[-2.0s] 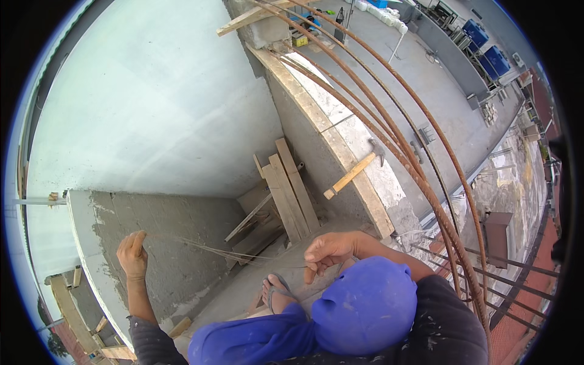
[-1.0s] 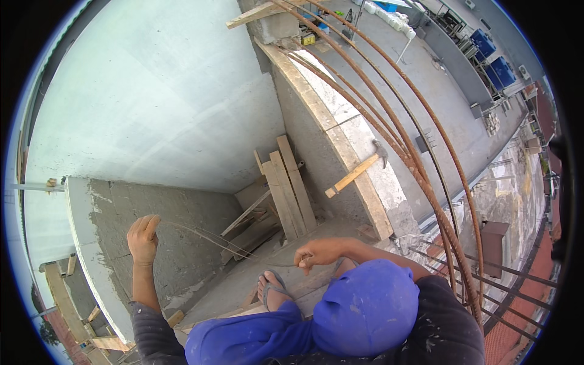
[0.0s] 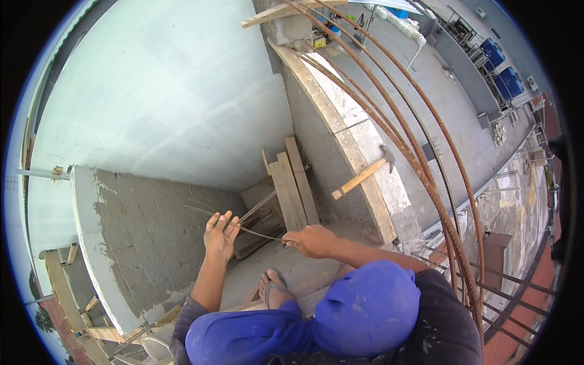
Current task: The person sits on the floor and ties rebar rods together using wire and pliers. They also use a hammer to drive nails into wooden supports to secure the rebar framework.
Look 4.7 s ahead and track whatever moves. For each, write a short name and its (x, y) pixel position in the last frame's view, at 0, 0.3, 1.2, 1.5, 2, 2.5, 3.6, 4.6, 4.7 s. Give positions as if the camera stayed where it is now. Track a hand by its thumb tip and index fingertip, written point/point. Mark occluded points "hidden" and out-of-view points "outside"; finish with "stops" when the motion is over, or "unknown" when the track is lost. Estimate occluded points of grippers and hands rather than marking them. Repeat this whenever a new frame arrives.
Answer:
thin tie wire: (245, 229) (249, 228) (251, 232) (248, 213) (220, 106) (291, 42) (492, 155) (433, 205) (432, 204)
left hand: (222, 215)/(222, 213) (227, 218)/(227, 218) (193, 212)/(191, 209) (178, 213)/(177, 211) (137, 172)/(138, 171) (280, 30)/(277, 34) (426, 120)/(426, 100) (402, 101)/(392, 86) (402, 101)/(392, 86)
right hand: (288, 244)/(285, 241) (292, 237)/(290, 234) (306, 239)/(311, 249) (309, 212)/(313, 223) (320, 94)/(325, 113) (338, 32)/(325, 17) (441, 174)/(437, 175) (393, 200)/(385, 198) (393, 200)/(385, 199)

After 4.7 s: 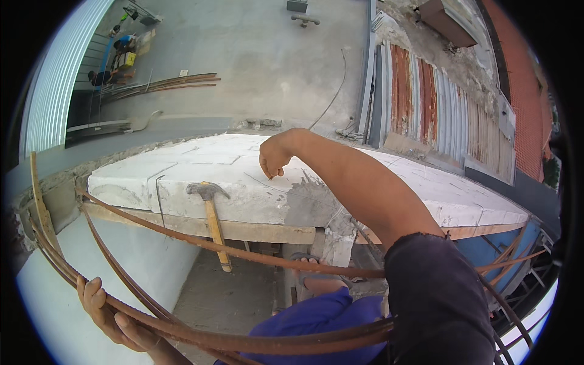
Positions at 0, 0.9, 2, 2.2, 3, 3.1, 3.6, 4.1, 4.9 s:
thin tie wire: (327, 109) (309, 87) (303, 88) (304, 91) hidden hidden hidden (274, 233) (312, 280)
left hand: (116, 317)/(99, 285) (122, 317)/(108, 281) (261, 207)/(269, 199) (261, 207)/(271, 200) (265, 212)/(275, 205) (268, 212)/(275, 204) (277, 221)/(281, 218) (272, 242)/(280, 240) (282, 221)/(284, 217)
right hand: (279, 173)/(273, 177) (286, 162)/(281, 164) (288, 149)/(290, 143) (287, 156)/(288, 152) (291, 156)/(290, 154) (293, 155)/(289, 156) (297, 145)/(298, 144) (274, 106)/(279, 96) outside

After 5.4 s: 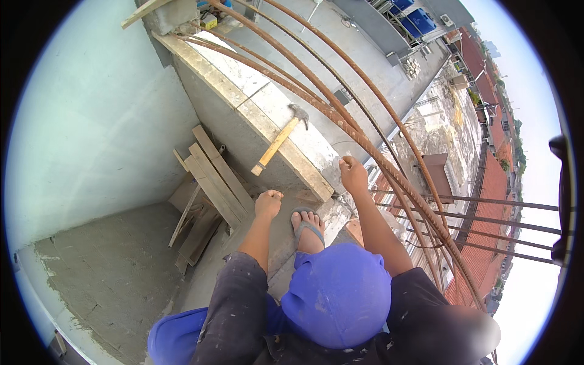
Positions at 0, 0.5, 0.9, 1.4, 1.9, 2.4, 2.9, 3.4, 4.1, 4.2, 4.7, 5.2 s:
thin tie wire: (324, 169) (304, 207) hidden hidden hidden (308, 183) (330, 158) (329, 157) (315, 170) (314, 169) (315, 171) (338, 144)
left hand: (279, 194)/(281, 197) (277, 197)/(279, 200) (281, 193)/(282, 196) (282, 194)/(283, 198) (292, 187)/(294, 191) (292, 187)/(294, 191) (292, 187)/(293, 190) (294, 186)/(295, 189) (294, 187)/(293, 191) (294, 187)/(293, 190) (293, 185)/(293, 190) (289, 187)/(291, 190)
right hand: (340, 160)/(343, 160) (335, 220)/(333, 217) (343, 241)/(339, 235) (341, 148)/(343, 147) (342, 145)/(344, 142) (318, 174)/(312, 166) (330, 162)/(327, 160) (331, 166)/(323, 165) (296, 192)/(292, 194) (297, 192)/(295, 194) (301, 194)/(302, 197) (354, 160)/(349, 162)

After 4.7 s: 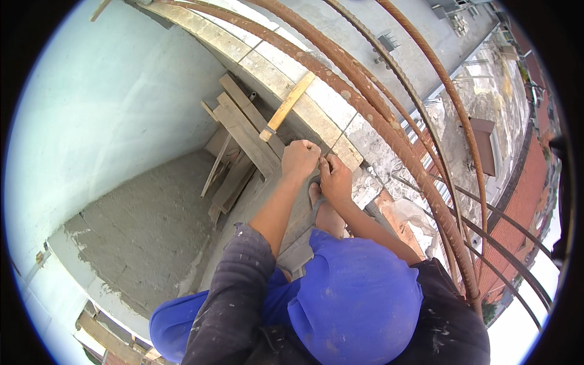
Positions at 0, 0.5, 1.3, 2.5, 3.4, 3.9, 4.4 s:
thin tie wire: (343, 132) (372, 102) (375, 101) (343, 132) (343, 131) (339, 131) (339, 128)
right hand: (323, 160)/(325, 163) (391, 125)/(383, 127) (426, 104)/(417, 98) (321, 163)/(320, 171) (325, 159)/(324, 160) (319, 160)/(318, 160) (319, 152)/(318, 161)

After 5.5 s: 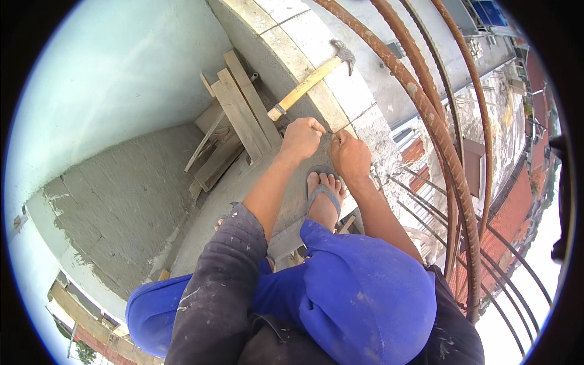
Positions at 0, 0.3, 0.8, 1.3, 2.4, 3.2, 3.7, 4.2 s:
metal pincer pliers: hidden hidden hidden hidden hidden hidden (172, 328) (117, 290)
left hand: (319, 134)/(320, 131) (341, 131)/(340, 126) (306, 101)/(301, 81) (177, 192)/(175, 180) (177, 287)/(169, 289) (180, 320)/(181, 321) (167, 342)/(167, 345) (122, 326)/(127, 327)
right hand: (336, 137)/(340, 140) (329, 142)/(330, 144) (340, 145)/(339, 149) (501, 123)/(494, 62) (378, 8)/outside outside (389, 0)/outside (326, 10)/outside

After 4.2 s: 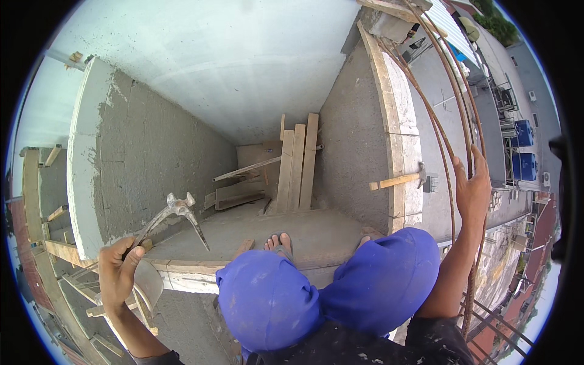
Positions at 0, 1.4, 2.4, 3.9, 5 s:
metal pincer pliers: (173, 212) (368, 229) (372, 228) (372, 228) (377, 230)
left hand: (144, 248)/(139, 253) (390, 213)/(384, 210) (389, 218)/(378, 216) (384, 230)/(379, 230) (389, 226)/(381, 228)
right hand: (455, 159)/(473, 147) (365, 225)/(361, 223) (375, 225)/(368, 219) (372, 230)/(357, 228) (366, 240)/(363, 235)

